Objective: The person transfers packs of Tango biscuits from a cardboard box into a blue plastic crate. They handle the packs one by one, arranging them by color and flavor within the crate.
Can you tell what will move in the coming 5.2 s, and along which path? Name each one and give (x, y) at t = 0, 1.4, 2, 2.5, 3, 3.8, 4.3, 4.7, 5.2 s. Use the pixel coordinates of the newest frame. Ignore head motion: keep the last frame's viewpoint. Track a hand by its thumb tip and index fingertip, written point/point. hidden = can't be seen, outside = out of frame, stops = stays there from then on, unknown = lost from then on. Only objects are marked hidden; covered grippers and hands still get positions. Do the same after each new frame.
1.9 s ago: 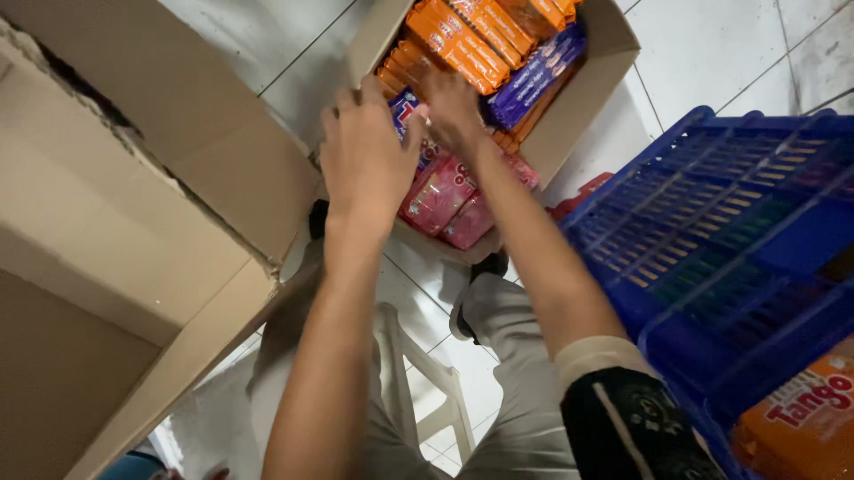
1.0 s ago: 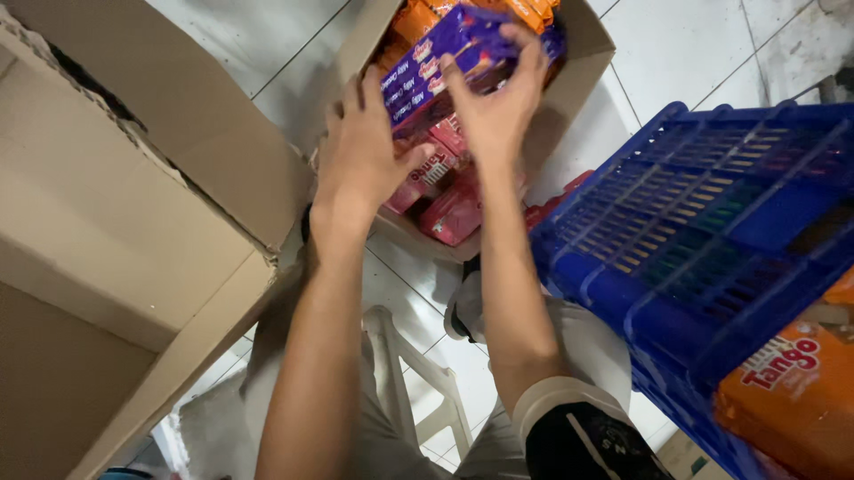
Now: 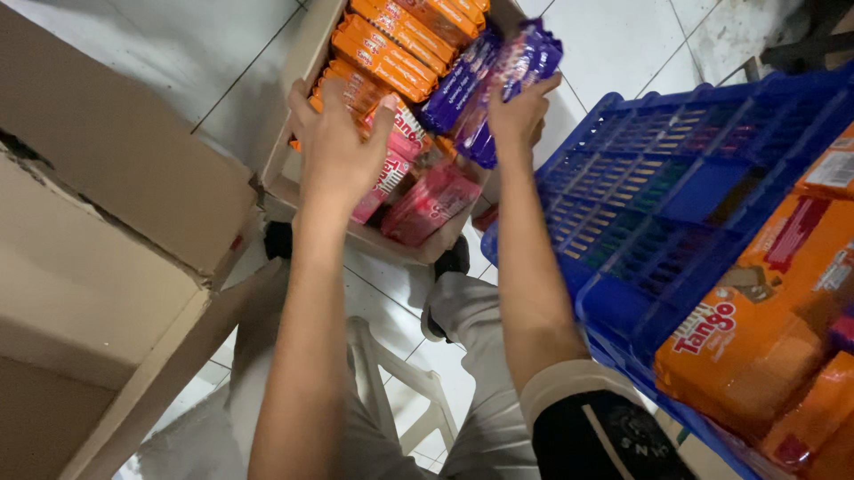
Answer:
bunch of purple Tango packs: (508, 91) (475, 78) (473, 77) (470, 75) (428, 121) stops
bunch of pink Tango packs: (384, 163) (384, 163) (384, 163) (384, 163) (382, 141) (432, 92) (406, 85) stops
bunch of orange Tango packs: (454, 13) (454, 13) (454, 13) (454, 13) (454, 13) (454, 13) (443, 12) (417, 1) (366, 56)
left hand: (391, 110)/(353, 90) (408, 122)/(363, 97) (411, 129)/(363, 102) (391, 122)/(347, 98) (370, 112)/(332, 95) (355, 104)/(312, 94) (362, 106)/(318, 97) (355, 109)/(310, 94) (310, 74)/(277, 72)
right hand: (500, 87)/(565, 79) (477, 74)/(513, 53) (475, 71)/(514, 52) (458, 78)/(492, 59) (383, 171)/(382, 128) (478, 86)/(500, 69) (462, 30)/outside (435, 21)/outside (366, 86)/(429, 55)

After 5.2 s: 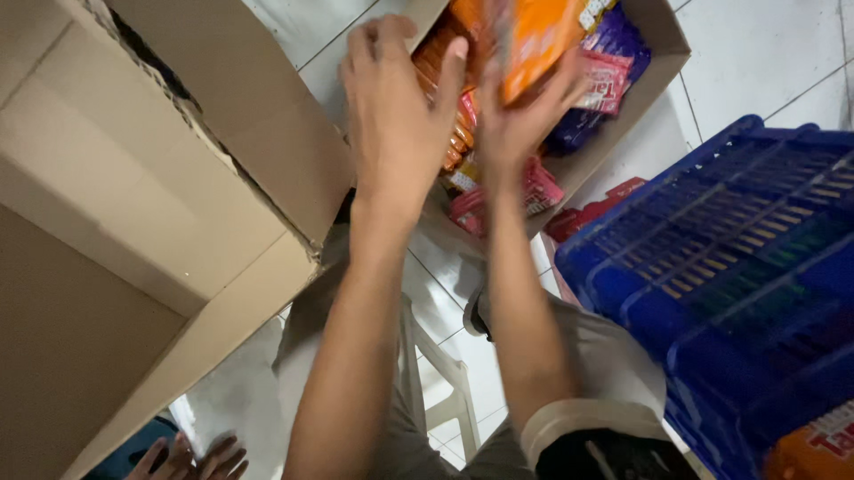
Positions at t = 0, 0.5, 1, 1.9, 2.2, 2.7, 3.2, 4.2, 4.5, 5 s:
bunch of pink Tango packs: (514, 196) (514, 196) (514, 196) (514, 196) (514, 196) (514, 196) (514, 196) (514, 196) (514, 196) (511, 178)
left hand: (458, 51)/(420, 42) (446, 35)/outside (448, 44)/(409, 21) (467, 56)/(430, 38) (468, 65)/(432, 55) (479, 71)/(443, 54) (482, 66)/(448, 53) (478, 81)/(445, 66) stops
right hand: (495, 68)/(575, 44) (414, 180)/(430, 158) (412, 139)/(431, 126) (478, 131)/(531, 115) (513, 129)/(530, 118) (483, 124)/(498, 101) (486, 77)/(510, 57) (482, 89)/(502, 77) (486, 88)/(502, 68) (509, 166)/(550, 181)

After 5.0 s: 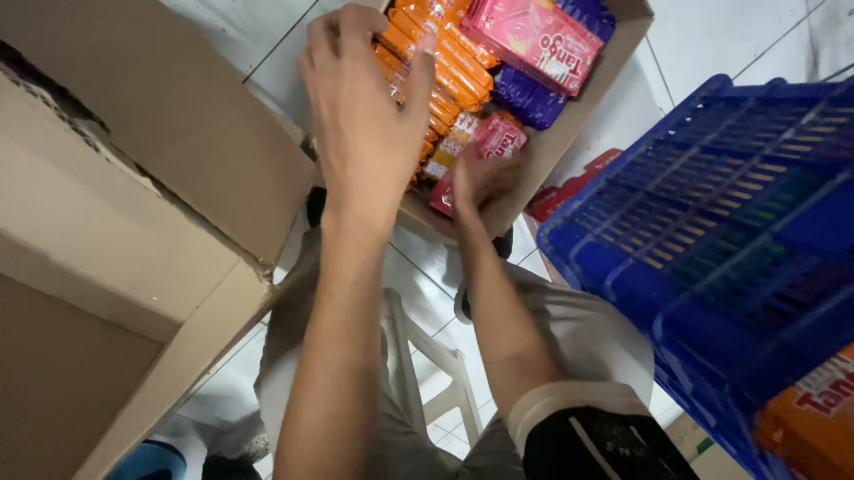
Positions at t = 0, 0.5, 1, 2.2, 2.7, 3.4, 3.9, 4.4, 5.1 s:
bunch of pink Tango packs: (534, 37) (534, 37) (534, 37) (518, 28) (492, 77) (443, 183) (508, 171) (510, 173) (512, 154)
bunch of pink Tango packs: (480, 157) (473, 158) (473, 140) stops
left hand: (423, 48)/(388, 37) (426, 55)/(394, 46) (430, 58)/(392, 52) (444, 67)/(404, 48) (463, 184)/(425, 47) (427, 210)/(431, 164) (450, 148)/(418, 88) (449, 147)/(415, 95) (475, 155)/(444, 104)
right hand: (479, 146)/(522, 156) (449, 156)/(500, 169) (458, 144)/(496, 145) (510, 75)/(542, 4) (474, 86)/(435, 70) (425, 221)/(450, 165) (492, 180)/(536, 186) (500, 168)/(567, 165) (499, 155)/(552, 137)

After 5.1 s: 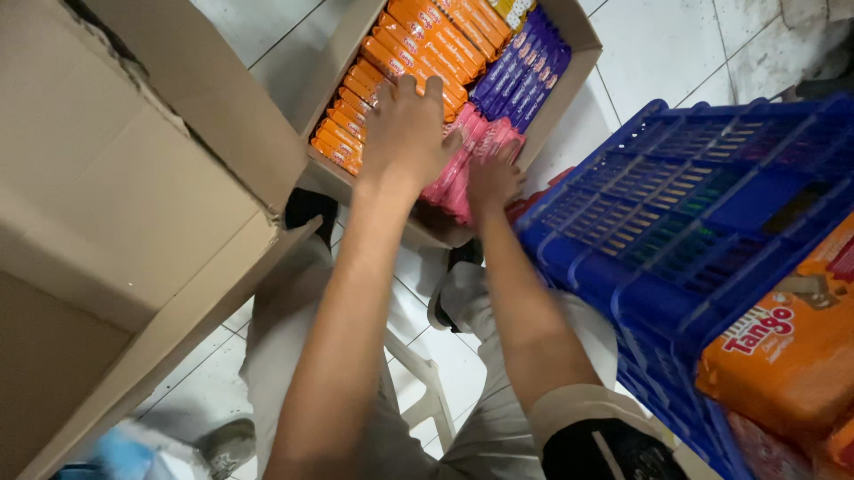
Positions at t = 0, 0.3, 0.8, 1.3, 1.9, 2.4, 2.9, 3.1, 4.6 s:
bunch of pink Tango packs: (487, 160) (479, 159) (478, 152) (475, 147) (480, 152) (468, 189) stops
left hand: (460, 143)/(434, 96) (458, 147)/(431, 101) (454, 144)/(428, 93) (448, 136)/(417, 90) (456, 144)/(423, 96) (508, 188)/(518, 135) (694, 435)/(690, 326) (608, 415)/(605, 345) outside
right hand: (476, 161)/(524, 145) (466, 161)/(505, 144) (409, 212)/(458, 163) (443, 187)/(451, 149) (424, 213)/(454, 147) (574, 348)/(608, 273) outside outside outside

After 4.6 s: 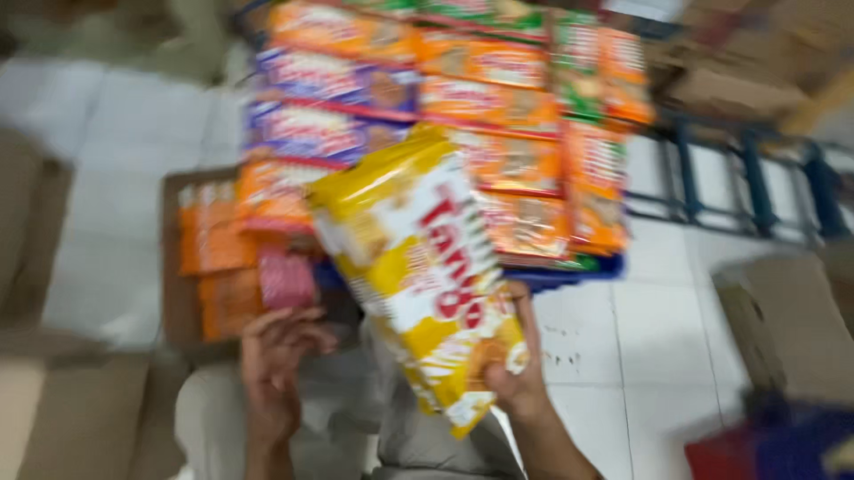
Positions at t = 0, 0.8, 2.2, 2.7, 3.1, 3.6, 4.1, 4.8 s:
yellow Tango packs: (420, 273) (196, 292) (226, 305) (224, 296) stops
stack of orange Tango packs: (596, 187) (596, 187) (596, 187) (596, 187) (596, 187) (594, 186) (659, 197) (203, 268)
left hand: (278, 387)/(290, 324) (207, 288)/(179, 288) (228, 307)/(226, 314) (213, 251)/(207, 246) (248, 200)/(232, 174) (188, 256)/(193, 229) (176, 258)/(202, 250) (202, 274)/(186, 279)
right hand: (495, 385)/(497, 303) (278, 358)/(276, 328) (259, 342)/(262, 323) (251, 320)/(238, 304) (648, 282)/(640, 291) (608, 222)/(602, 226) (669, 306)/(699, 259) (218, 271)/(238, 272)

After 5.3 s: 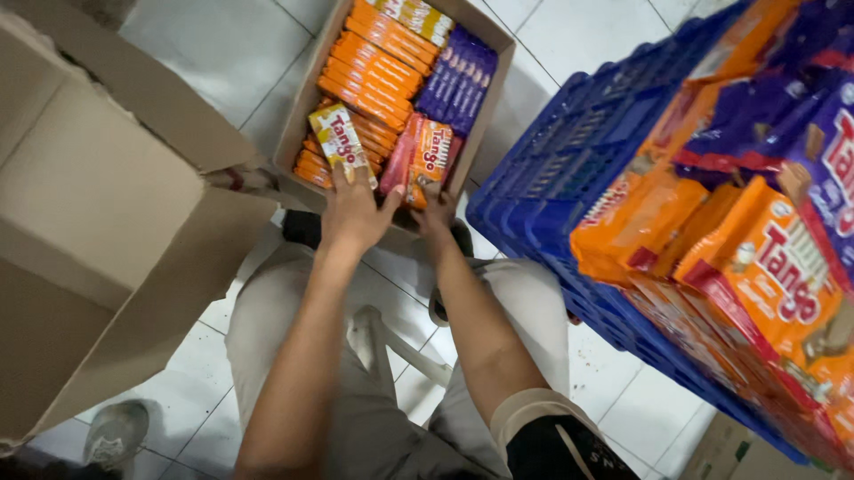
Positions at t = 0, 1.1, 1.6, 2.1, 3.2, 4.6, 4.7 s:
stack of orange Tango packs: (428, 160) (463, 217) hidden hidden hidden hidden hidden
stack of orange Tango packs: outside outside outside outside (428, 170) (454, 216) (454, 216)
left hand: (400, 201)/(364, 178) (456, 189)/(441, 173) unknown
right hand: (427, 178)/(445, 190) outside outside outside (444, 186)/(449, 190) outside outside

